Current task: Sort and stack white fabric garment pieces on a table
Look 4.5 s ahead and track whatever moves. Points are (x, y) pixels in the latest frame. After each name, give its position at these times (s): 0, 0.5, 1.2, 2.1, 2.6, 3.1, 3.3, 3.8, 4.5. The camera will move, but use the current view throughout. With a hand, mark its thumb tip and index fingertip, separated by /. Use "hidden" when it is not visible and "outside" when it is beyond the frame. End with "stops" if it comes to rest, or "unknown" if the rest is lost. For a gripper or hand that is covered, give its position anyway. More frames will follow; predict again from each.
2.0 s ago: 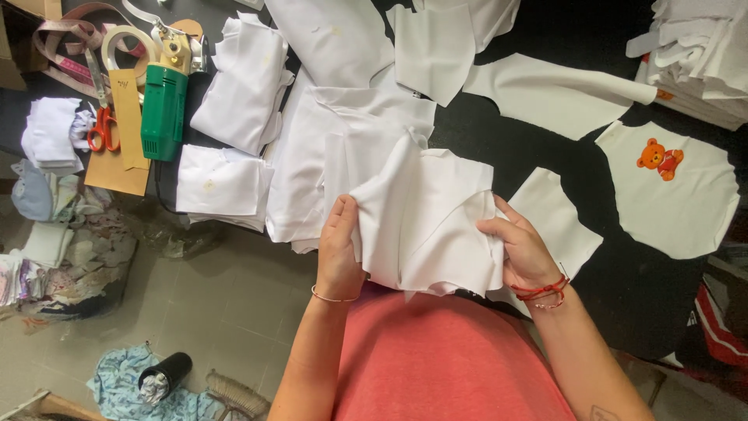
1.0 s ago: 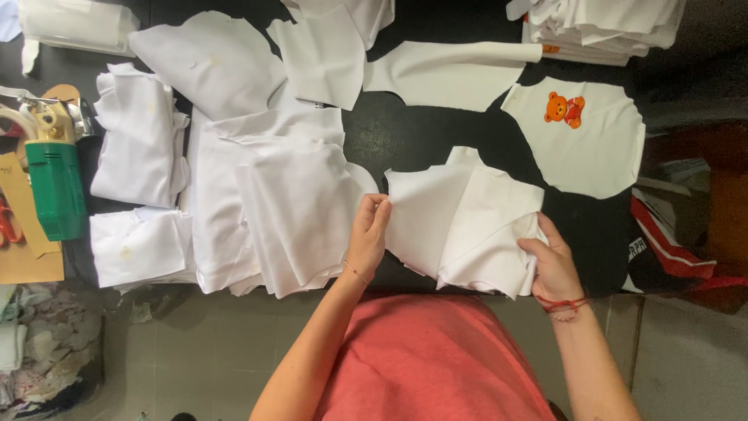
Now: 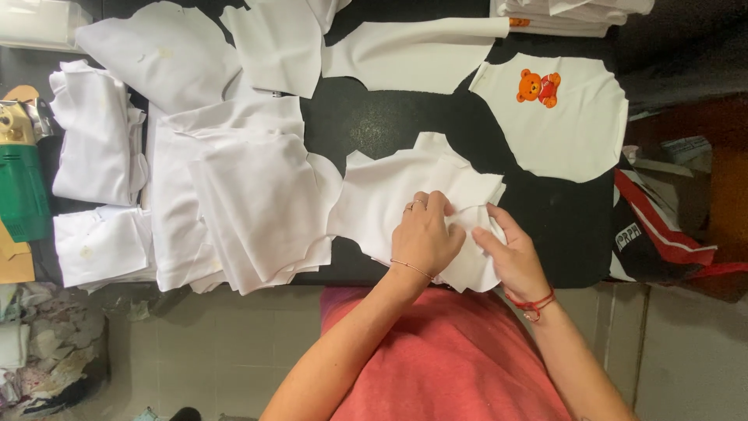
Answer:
bunch of white bodysuit panels: (423, 208) (430, 210) (449, 210) (429, 212) (398, 209) stops
bunch of white bodysuit panels: (259, 210) (259, 210) (259, 210) (272, 202) (325, 211) (314, 199) (317, 201) (317, 205) (251, 213)
left hand: (454, 231)/(446, 217) (372, 207)/(372, 181) (424, 209)/(407, 192) (247, 219)/(225, 222) (247, 236)/(207, 175) (304, 280)/(290, 259) (310, 278)/(300, 274) (252, 254)/(263, 253) (146, 283)/(147, 255)
right hand: (476, 230)/(480, 207) (487, 233)/(492, 207) (480, 228)/(508, 180) (447, 222)/(468, 200) (347, 203)/(330, 198) (324, 193)/(297, 211) (323, 190)/(289, 207) (322, 212)/(308, 206) (329, 220)/(325, 207)

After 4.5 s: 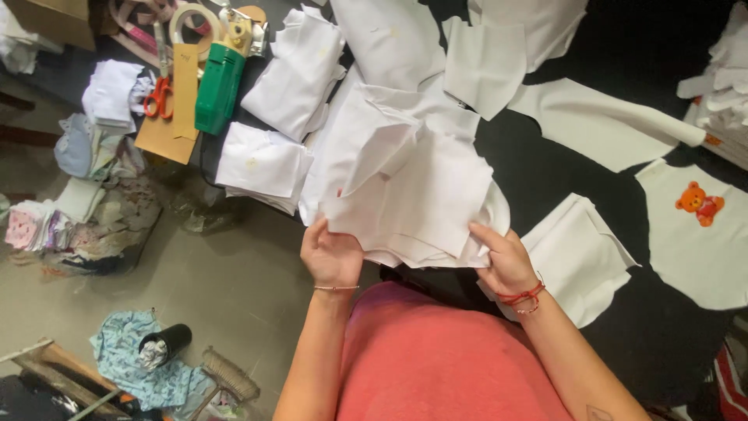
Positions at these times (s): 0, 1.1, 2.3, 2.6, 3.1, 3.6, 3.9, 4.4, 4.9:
bunch of white bodysuit panels: (409, 196) (396, 205) (430, 205) (445, 204) (584, 282) (573, 269) stops
thin bunch of white fabric panels: (422, 195) (422, 195) (422, 195) (422, 195) (422, 195) (422, 195) (409, 192) (397, 198) (350, 191)
left hand: (327, 218)/(334, 195) (347, 222)/(351, 225) (419, 225)/(410, 207) (448, 226)/(437, 216) (526, 279)/(539, 267) (431, 257)/(427, 247) (440, 263)/(430, 225) (377, 208)/(381, 211) (275, 195)/(270, 184)
right hand: (478, 234)/(475, 222) (471, 220)/(476, 195) (494, 198)/(454, 200) (493, 226)/(522, 205) (587, 289)/(604, 280) (459, 243)/(461, 225) (433, 232)/(441, 230) (445, 225)/(444, 204) (432, 224)/(442, 211)

